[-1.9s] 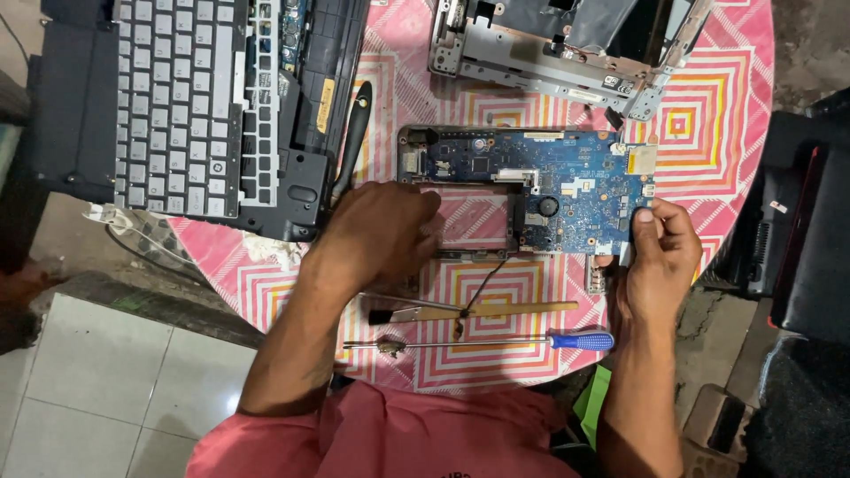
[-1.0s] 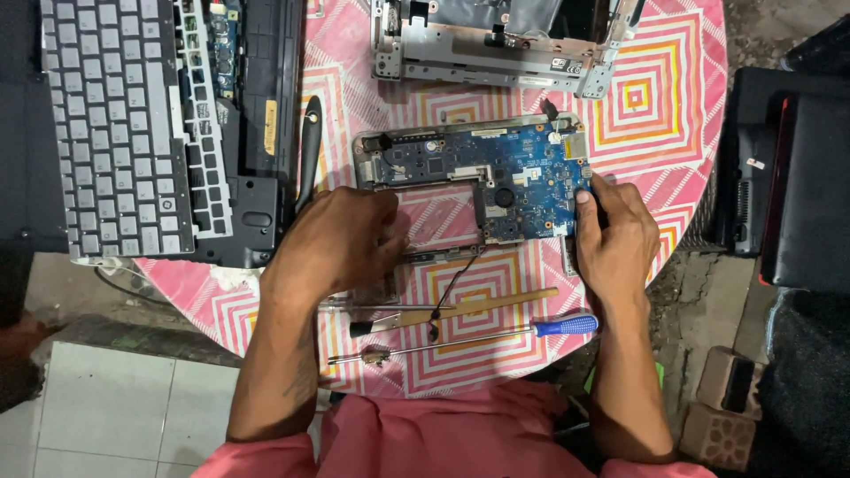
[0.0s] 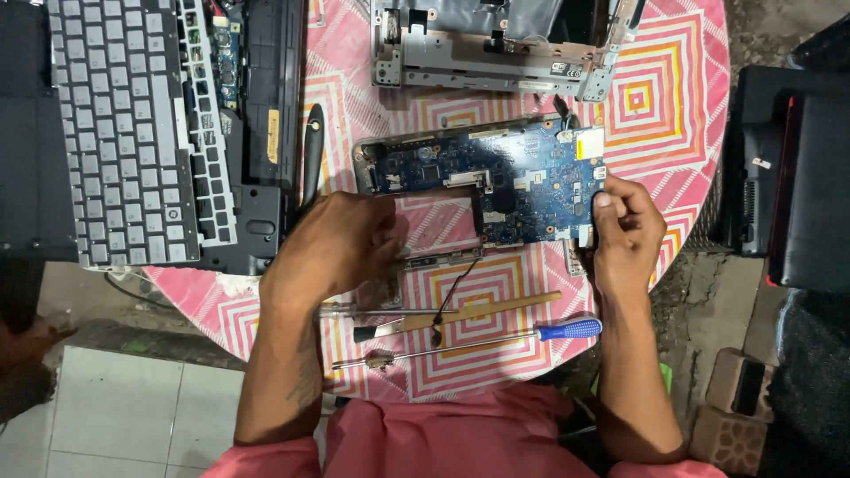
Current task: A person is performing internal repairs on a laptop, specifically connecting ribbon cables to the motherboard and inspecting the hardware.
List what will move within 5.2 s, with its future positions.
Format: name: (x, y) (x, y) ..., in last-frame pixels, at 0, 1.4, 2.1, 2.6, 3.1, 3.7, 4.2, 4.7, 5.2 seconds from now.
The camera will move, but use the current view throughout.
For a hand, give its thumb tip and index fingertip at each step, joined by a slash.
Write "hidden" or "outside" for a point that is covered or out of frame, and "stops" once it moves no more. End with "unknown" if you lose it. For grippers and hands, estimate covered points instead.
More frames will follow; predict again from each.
left hand: (397, 248)/(384, 246) (398, 256)/(397, 245) (399, 253)/(396, 240) (395, 254)/(393, 238) (394, 253)/(389, 237) (395, 257)/(393, 238) (397, 256)/(396, 239) (449, 255)/(461, 223) (465, 261)/(481, 232)
right hand: (601, 198)/(599, 180) (592, 194)/(592, 185) (581, 187)/(593, 179) (583, 177)/(592, 173) (581, 176)/(590, 173) (579, 173)/(586, 175) (577, 174)/(593, 169) (559, 206)/(584, 175) (581, 208)/(594, 181)

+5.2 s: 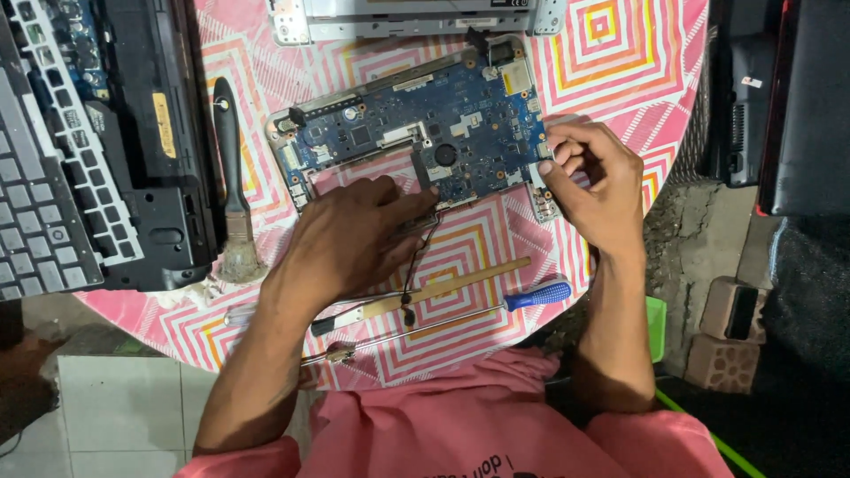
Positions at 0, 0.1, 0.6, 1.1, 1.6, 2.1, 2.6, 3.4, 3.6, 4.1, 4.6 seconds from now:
blue laptop motherboard: (441, 131) (442, 132) (433, 111) stops
left hand: (414, 242)/(431, 206) (416, 240)/(430, 208) (425, 241)/(428, 212) (419, 233)/(432, 198) (420, 228)/(412, 211) (450, 252)/(463, 225) (532, 323)/(570, 275) (529, 302)/(547, 272) (529, 313)/(552, 272) (555, 287)/(549, 275) (290, 192)/(289, 187)
right hand: (541, 164)/(552, 131) (541, 163)/(552, 133) (558, 145)/(553, 132) (559, 151)/(554, 143) (549, 146)/(545, 140) (556, 141)/(557, 137) (405, 142)/(406, 137) (281, 150)/(274, 147) (282, 148)/(279, 148) (279, 153)/(275, 144) (285, 149)/(274, 147)

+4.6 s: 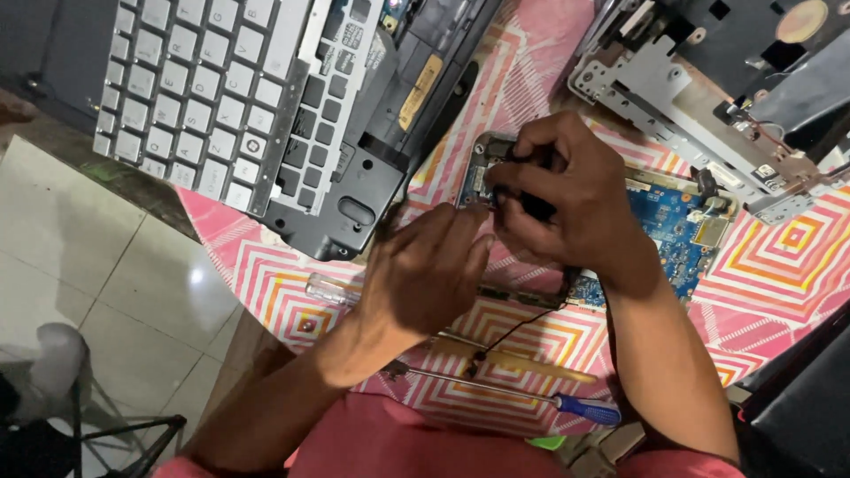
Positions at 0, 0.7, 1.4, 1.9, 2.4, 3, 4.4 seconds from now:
left hand: (483, 233)/(485, 227) (462, 224)/(487, 201) (472, 225)/(479, 198) (475, 225)/(480, 200) (477, 227)/(484, 204) (479, 229)/(481, 205) (470, 224)/(480, 210)

